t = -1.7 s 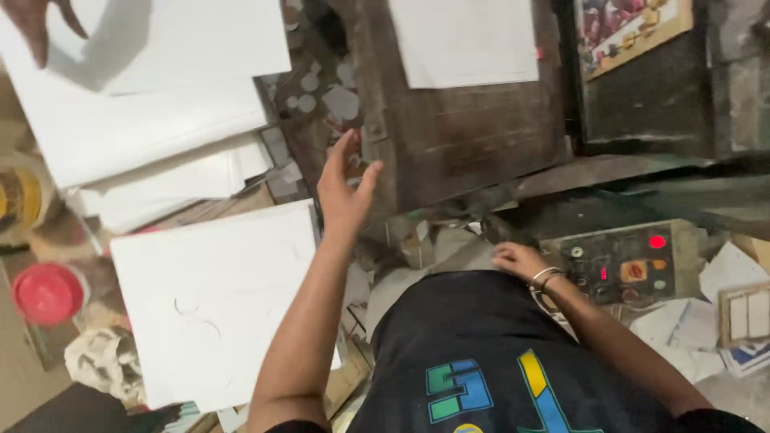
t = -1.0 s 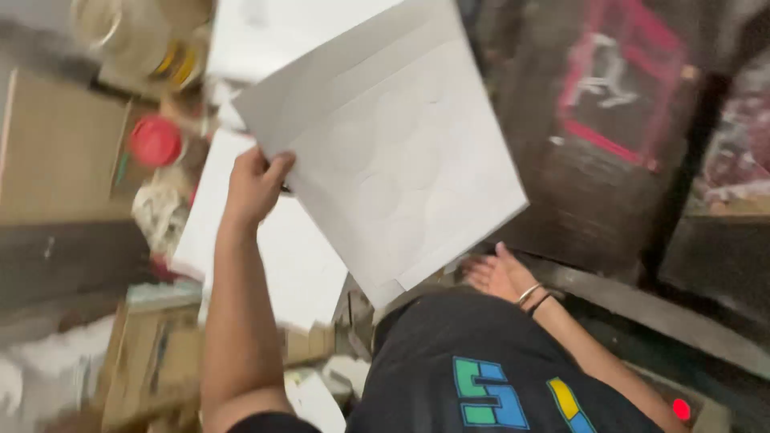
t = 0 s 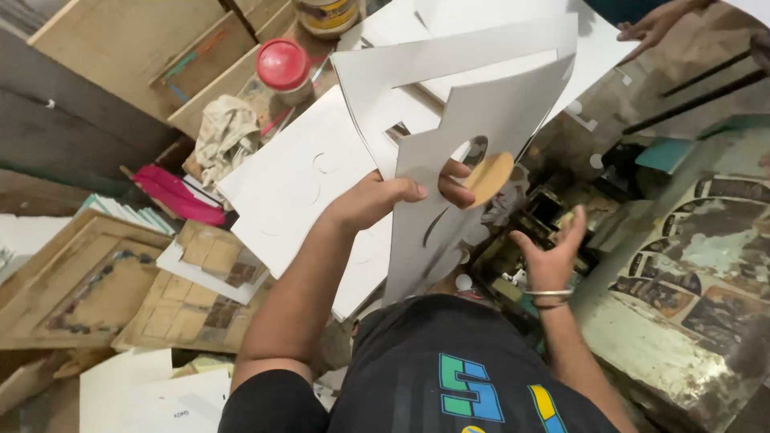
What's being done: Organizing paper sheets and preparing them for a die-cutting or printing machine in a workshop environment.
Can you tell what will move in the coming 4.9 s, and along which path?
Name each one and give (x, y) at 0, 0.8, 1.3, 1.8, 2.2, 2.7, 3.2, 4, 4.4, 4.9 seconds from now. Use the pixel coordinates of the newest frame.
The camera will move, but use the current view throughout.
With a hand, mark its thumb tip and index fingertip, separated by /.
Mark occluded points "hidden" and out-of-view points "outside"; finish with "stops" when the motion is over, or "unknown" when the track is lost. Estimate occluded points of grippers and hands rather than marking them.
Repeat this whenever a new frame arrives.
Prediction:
white die-cut card sheet with round holes: (469, 156) (615, 253) (593, 294) (556, 256) (580, 242) (603, 240) (565, 220) (647, 185) (661, 202) (706, 203)
white card offcut strip: (397, 66) (450, 113) (491, 140) (406, 167) (431, 171) (457, 237) (466, 209) (465, 249) hidden hidden
round card cutout, white with brown back: hidden hidden (581, 378) (579, 327) (577, 291) (569, 286) (559, 237) (711, 254) (750, 223) outside
left hand: (419, 196)/(461, 173) (527, 239)/(538, 233) (518, 245)/(527, 246) (524, 211)/(459, 132) (577, 307)/(574, 252) (555, 281)/(556, 281) (555, 230)/(540, 233) (484, 168)/(481, 114) (522, 242)/(547, 242) (554, 205)/(567, 199)
right hand: (512, 236)/(571, 212) (746, 337)/(762, 274) (615, 341)/(581, 350) (619, 293)/(576, 286) (640, 291)/(594, 281) (659, 290)/(615, 281) (612, 349)/(618, 315) outside outside outside

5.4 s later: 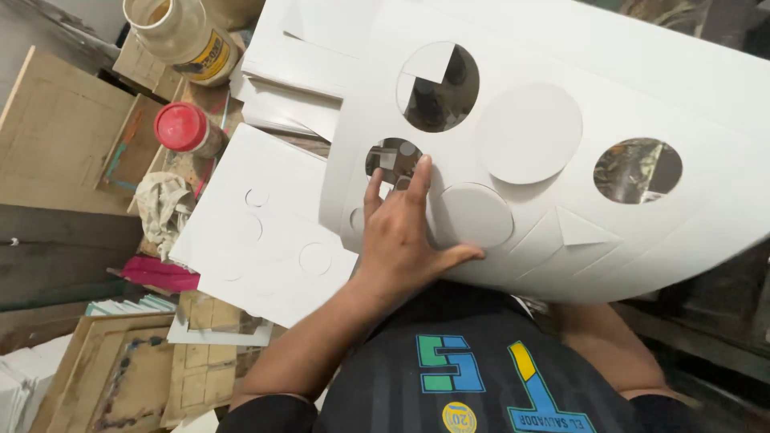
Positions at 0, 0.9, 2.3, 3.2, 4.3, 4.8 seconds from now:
white die-cut card sheet with round holes: (541, 150) (492, 150) (572, 146) (542, 161) (528, 163) (502, 170)
round card cutout, white with brown back: (529, 132) (455, 63) (598, 49) (482, 107) (490, 174) (462, 195)
left hand: (479, 260)/(419, 158) (408, 137)/(383, 98) (430, 205)/(429, 178) (451, 197)/(429, 153) (451, 210)/(399, 144) (449, 200)/(435, 214)
right hand: (630, 187)/(599, 147) (570, 206)/(519, 191) (630, 195)/(589, 187) (640, 208)/(556, 166) (634, 226)/(615, 201) (622, 212)/(614, 169)

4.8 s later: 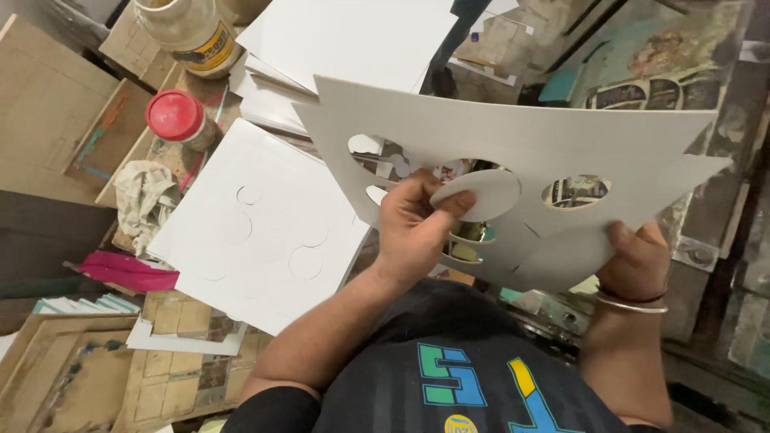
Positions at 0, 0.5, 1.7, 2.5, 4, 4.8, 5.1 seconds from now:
white die-cut card sheet with round holes: (511, 174) (500, 178) (545, 184) (540, 204) (542, 230) (562, 245) (565, 247)
round card cutout, white with brown back: (478, 194) (474, 192) (512, 194) (503, 208) (480, 229) (507, 261) (513, 267)
left hand: (465, 198)/(450, 211) (463, 194)/(445, 204) (536, 189)/(538, 181) (525, 196)/(524, 187) (505, 232)/(509, 219) (528, 247)/(534, 240) (534, 253)/(538, 248)
right hand: (619, 222)/(609, 183) (615, 221)/(601, 183) (647, 241)/(639, 216) (642, 235)/(624, 225) (639, 262)/(625, 245) (663, 265)/(647, 260) (667, 267)/(653, 263)

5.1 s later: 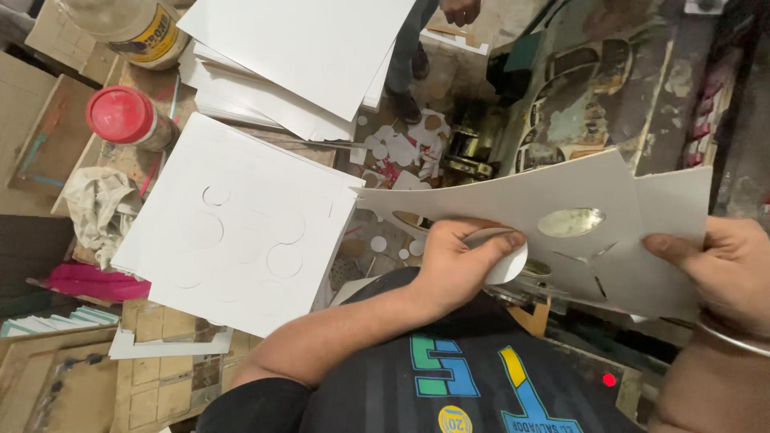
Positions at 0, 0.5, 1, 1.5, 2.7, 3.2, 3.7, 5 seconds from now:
white die-cut card sheet with round holes: (547, 229) (549, 240) (543, 246) (549, 245) (674, 165) (551, 118) (356, 81) (217, 230)
round card cutout, white with brown back: (497, 255) (499, 275) (497, 281) (505, 278) (430, 245) hidden hidden hidden
left hand: (517, 240)/(521, 233) (514, 254)/(518, 247) (508, 259)/(514, 253) (515, 251)/(519, 252) (431, 249)/(427, 234) (386, 190)/(381, 181) (258, 192)/(242, 174) (234, 327)/(221, 326)
right hand: (648, 241)/(634, 237) (650, 252)/(639, 242) (648, 266)/(639, 258) (658, 268)/(650, 259) outside (768, 181)/(767, 128) (525, 253)/(509, 212) (342, 222)/(345, 222)

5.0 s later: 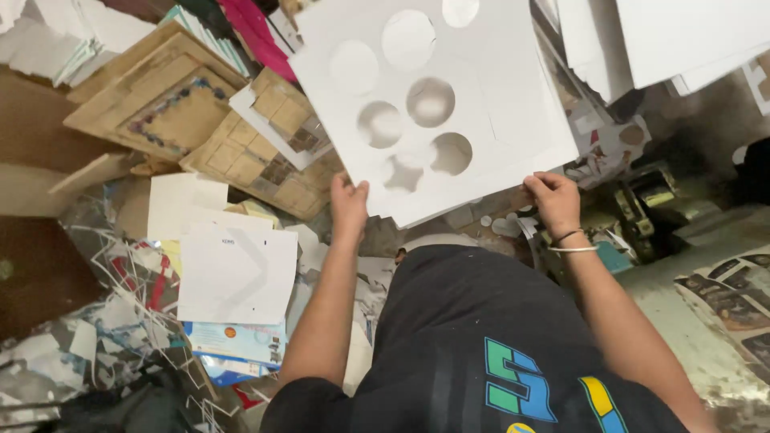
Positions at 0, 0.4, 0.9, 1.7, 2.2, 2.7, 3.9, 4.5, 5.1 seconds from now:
white die-cut card sheet with round holes: (427, 90) (442, 109) (440, 109) (448, 92) (447, 105) (464, 98) stops
roll of clear tape: hidden hidden hidden hidden hidden hidden hidden outside (691, 383)
left hand: (365, 182)/(355, 172) (373, 169)/(350, 157) (357, 157)/(357, 150) (369, 109)/(332, 83) (345, 65)/(325, 39) (465, 175)/(452, 134) (496, 201)/(499, 175) (482, 194)/(492, 169) (714, 403)/outside
right hand: (528, 179)/(527, 179) (518, 194)/(535, 176) (517, 195)/(524, 195) (544, 177)/(564, 165) (563, 167)/(566, 159) (531, 290)/(543, 277) outside outside (715, 419)/(710, 391)

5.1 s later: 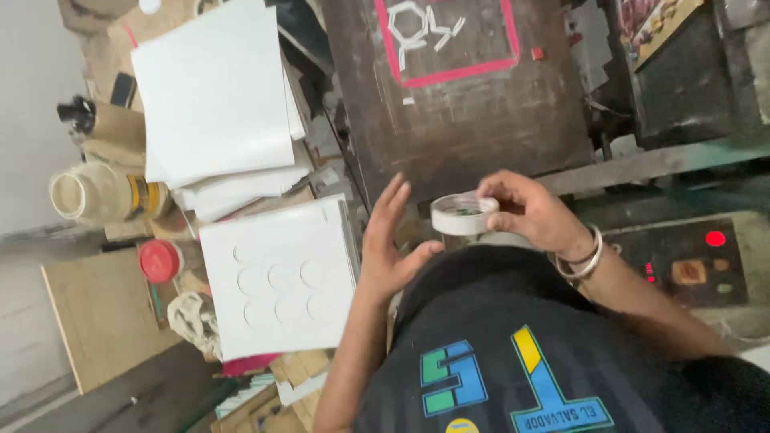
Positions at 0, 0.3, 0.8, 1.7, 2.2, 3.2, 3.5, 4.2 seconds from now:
roll of clear tape: (463, 214) (394, 271) (349, 294) (311, 304) (312, 307) (344, 220) (369, 202) (442, 65)
left hand: (435, 240)/(399, 188) (382, 311)/(379, 276) (357, 330)/(336, 306) (331, 337)/(306, 330) (335, 340)/(310, 329) (376, 224)/(344, 194) (425, 232)/(417, 213) (408, 68)/(398, 65)
right hand: (496, 208)/(487, 190) (436, 284)/(420, 229) (375, 287)/(370, 280) (352, 333)/(338, 291) (359, 298)/(356, 291) (447, 176)/(494, 145) (541, 181)/(592, 137) (714, 183)/(724, 182)

